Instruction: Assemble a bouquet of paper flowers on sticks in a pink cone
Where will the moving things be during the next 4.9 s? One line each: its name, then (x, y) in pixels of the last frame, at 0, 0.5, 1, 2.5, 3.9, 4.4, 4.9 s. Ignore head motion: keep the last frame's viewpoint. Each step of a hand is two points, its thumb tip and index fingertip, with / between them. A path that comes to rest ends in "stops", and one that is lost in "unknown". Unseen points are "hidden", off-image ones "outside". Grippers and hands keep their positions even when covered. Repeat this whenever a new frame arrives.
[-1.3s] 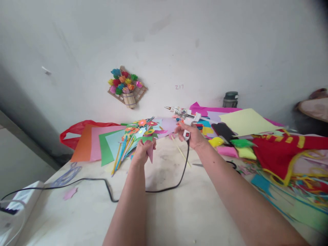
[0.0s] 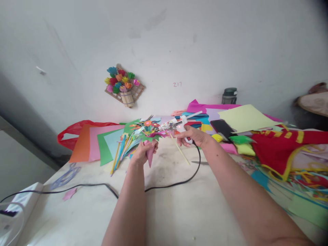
right hand: (175, 137)/(179, 140) (177, 139)/(180, 141) (177, 140)/(180, 139) (178, 137)/(181, 138) (184, 138)/(185, 138) (178, 136)/(180, 136) (178, 134)/(180, 135)

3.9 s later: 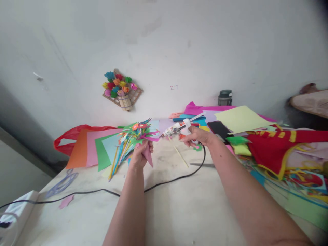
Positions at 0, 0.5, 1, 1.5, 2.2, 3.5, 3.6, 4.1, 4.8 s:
white hot glue gun: (179, 128) (174, 128) stops
right hand: (181, 141)/(182, 141) (175, 139)/(176, 139) (174, 137)/(177, 138) (174, 138)/(177, 140) stops

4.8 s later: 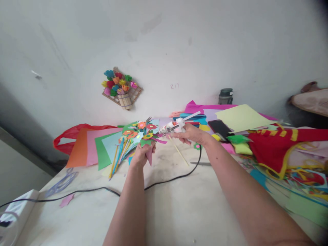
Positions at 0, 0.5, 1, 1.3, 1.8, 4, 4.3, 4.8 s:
paper flower bouquet in pink cone: (144, 135) (144, 135) (144, 135) (141, 135) (139, 135) (134, 136) (127, 134) (129, 134)
white hot glue gun: (174, 126) (173, 126) (173, 128) (175, 126) (183, 121) (170, 140) (170, 141) (161, 148)
left hand: (153, 146)/(152, 145) (153, 146)/(152, 145) (153, 146)/(152, 145) (151, 145)/(150, 143) (151, 143)/(150, 139) (145, 147)/(141, 147) (140, 143)/(138, 144) (135, 143)/(137, 143)
right hand: (172, 136)/(177, 138) (171, 138)/(175, 138) (171, 138)/(177, 139) (174, 137)/(178, 138) (181, 132)/(185, 134) (164, 146)/(165, 146) (163, 145)/(164, 148) (165, 153)/(164, 146)

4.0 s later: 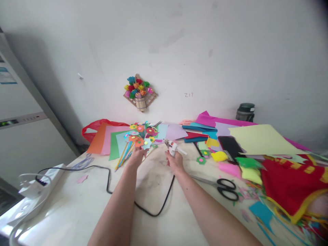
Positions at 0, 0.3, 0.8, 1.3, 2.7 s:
white hot glue gun: (172, 148) (171, 149) (162, 154) (155, 158) (159, 160)
pink paper flower on stick: (176, 161) (176, 161) (176, 161) (176, 161) (171, 148)
left hand: (148, 150)/(145, 148) (144, 146)/(143, 145) (140, 144)/(142, 145) (137, 146)/(141, 146) (146, 148)/(145, 150)
right hand: (166, 152)/(167, 152) (165, 151)/(166, 154) (166, 159)/(166, 152) (162, 161)/(162, 153) (175, 147)/(173, 147)

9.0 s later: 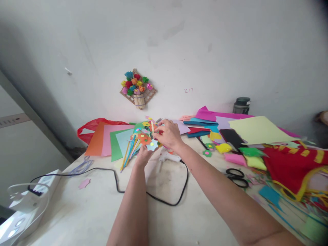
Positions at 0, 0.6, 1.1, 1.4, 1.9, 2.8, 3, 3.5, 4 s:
paper flower bouquet in pink cone: (147, 138) (143, 138) (132, 138) (129, 139) (127, 141) (132, 139) (136, 138) (139, 138) (141, 138)
pink paper flower on stick: (153, 128) (140, 124) (125, 123) (121, 124) (120, 125) (125, 124) (133, 125) (141, 127) (146, 128)
green paper flower on stick: hidden (149, 159) (149, 159) (140, 163) (134, 168) (155, 149) (158, 136) (163, 128) (173, 123)
left hand: (157, 147)/(155, 146) (148, 147)/(150, 146) (138, 147)/(139, 148) (135, 148)/(137, 150) (135, 150)/(135, 151) (139, 149)/(138, 148) (145, 147)/(142, 148) (149, 148)/(145, 142) (148, 148)/(145, 144)
right hand: (154, 133)/(155, 132) (168, 127)/(166, 129) (164, 143)/(162, 144) (155, 154)/(154, 155) (144, 160)/(143, 162) (158, 140)/(158, 136) (164, 133)/(166, 128) (168, 127)/(170, 128) (174, 122)/(176, 123)

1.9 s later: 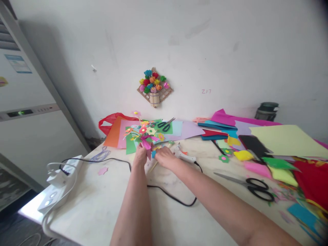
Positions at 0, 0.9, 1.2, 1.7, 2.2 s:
paper flower bouquet in pink cone: (144, 136) (148, 135) (153, 134) (155, 134) (157, 135)
pink paper flower on stick: (139, 120) (143, 120) (151, 121) (158, 123) (163, 125)
green paper flower on stick: (155, 162) (181, 145) (188, 133) (196, 125) (210, 120)
left hand: (151, 145)/(151, 146) (155, 145)/(153, 144) (161, 144)/(158, 145) (164, 145)/(160, 139) (163, 145)/(160, 141)
right hand: (159, 157)/(156, 158) (174, 138)/(174, 134) (182, 132)/(184, 127) (187, 126)/(189, 127) (195, 121)/(197, 122)

